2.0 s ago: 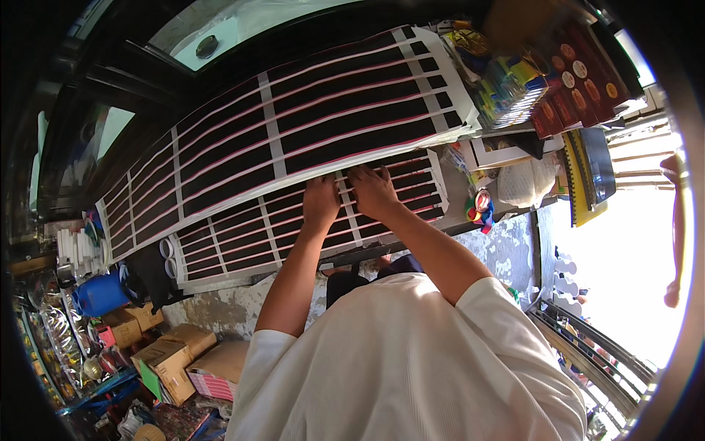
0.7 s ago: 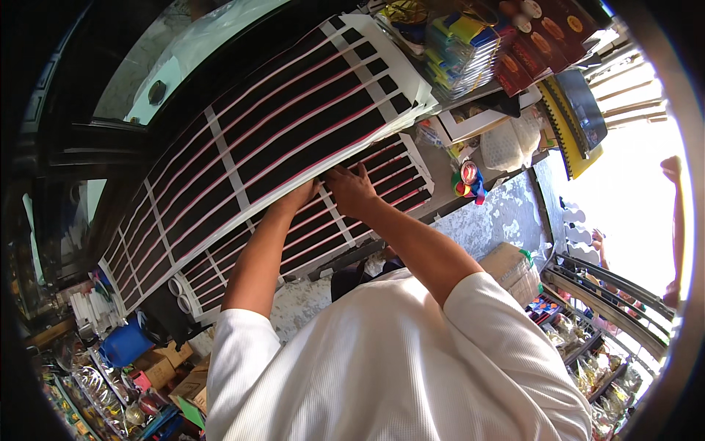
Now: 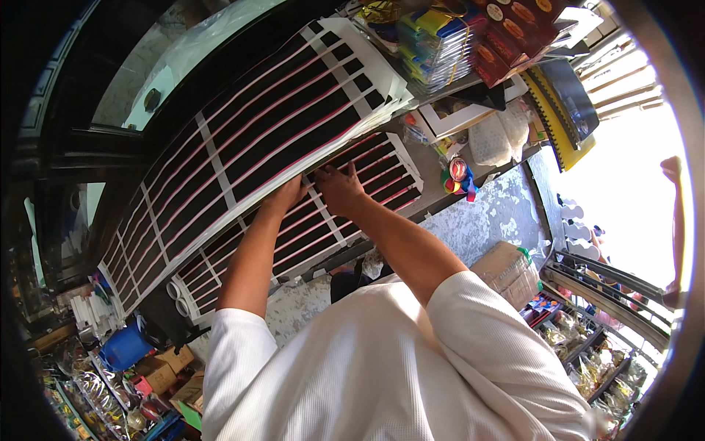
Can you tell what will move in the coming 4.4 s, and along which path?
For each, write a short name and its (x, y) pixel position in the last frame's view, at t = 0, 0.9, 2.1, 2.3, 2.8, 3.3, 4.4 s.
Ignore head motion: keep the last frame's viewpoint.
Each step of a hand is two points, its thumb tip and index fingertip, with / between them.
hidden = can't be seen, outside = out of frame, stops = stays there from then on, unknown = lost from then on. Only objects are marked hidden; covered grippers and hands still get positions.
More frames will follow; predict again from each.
left hand: (302, 182)/(297, 172) (320, 257)/(302, 240) (339, 255)/(315, 230) (340, 255)/(315, 230) (341, 253)/(315, 230) (345, 241)/(325, 217) (342, 236)/(332, 218)
right hand: (333, 197)/(320, 180) (413, 179)/(422, 175) (417, 180)/(422, 179) (414, 177)/(426, 180) (414, 178)/(418, 178) (400, 205)/(400, 206) (383, 212)/(377, 213)

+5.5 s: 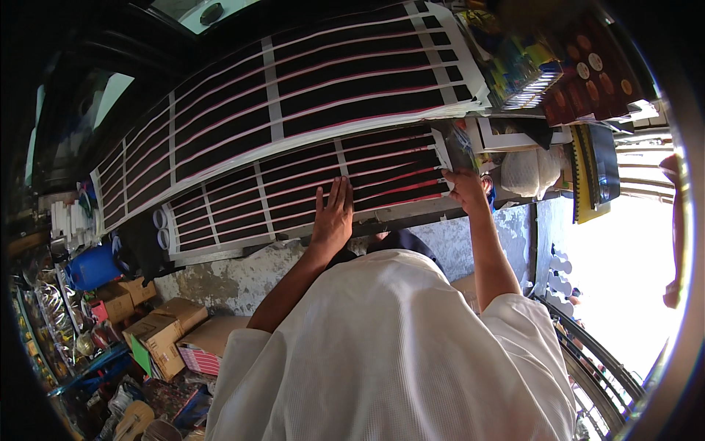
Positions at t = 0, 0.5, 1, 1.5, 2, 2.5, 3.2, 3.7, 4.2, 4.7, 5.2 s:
left hand: (349, 211)/(348, 186) (335, 207)/(333, 181) (361, 219)/(346, 188) (333, 142)/(326, 127) (326, 145)/(324, 135) (327, 150)/(326, 138) (330, 177)/(317, 152) (327, 243)/(326, 241) (303, 263)/(301, 264) (289, 281)/(290, 279) (272, 271)/(271, 270)
right hand: (443, 169)/(443, 172) (445, 162)/(444, 162) (444, 171)/(448, 170) (440, 157)/(439, 150) (440, 160)/(442, 155) (438, 159)/(441, 155) (449, 172)/(454, 163) (410, 215)/(410, 216) (401, 242)/(400, 244) (380, 254)/(380, 256) (376, 269)/(376, 271)

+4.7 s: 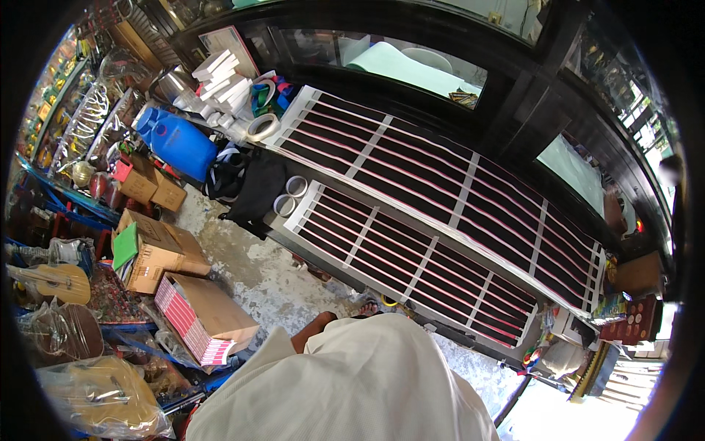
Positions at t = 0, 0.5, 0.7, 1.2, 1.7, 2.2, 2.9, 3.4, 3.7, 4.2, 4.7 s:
long black sheet with pink and white stripes: (421, 268) (421, 268) (421, 268) (419, 267) (418, 268) (424, 268) (420, 264) (406, 255) (401, 253) stops
left hand: (340, 326)/(339, 324) (337, 309)/(335, 307) (317, 277)/(317, 278) (300, 220)/(298, 218) (300, 210)/(301, 209) (302, 210)/(303, 207) (310, 216)/(307, 218) (311, 224)/(304, 226) (308, 232)/(300, 237) (309, 227)/(304, 232) (306, 223)/(303, 226)
right hand: (439, 359)/(437, 360) (431, 367)/(429, 368) (430, 373)/(428, 374) (428, 378)/(426, 378) (422, 386)/(421, 385) (422, 381)/(420, 380) (420, 358)/(419, 355) (377, 309)/(385, 302) stops

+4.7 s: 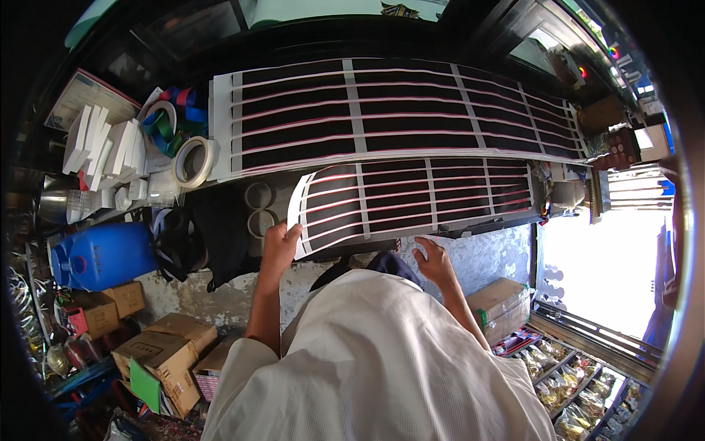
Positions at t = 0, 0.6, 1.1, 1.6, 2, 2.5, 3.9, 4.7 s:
left hand: (299, 225)/(296, 231) (284, 193)/(283, 193) (287, 207)/(288, 203) (287, 202)/(288, 198) (297, 232)/(295, 229) (304, 229)/(303, 225) (302, 229)/(302, 226) (294, 227)/(292, 225)
right hand: (414, 250)/(417, 238) (393, 219)/(391, 208) (369, 180)/(362, 164) (368, 178)/(363, 167) (391, 225)/(387, 208) (379, 243)/(377, 229) (367, 237)/(367, 212) (425, 238)/(440, 232)

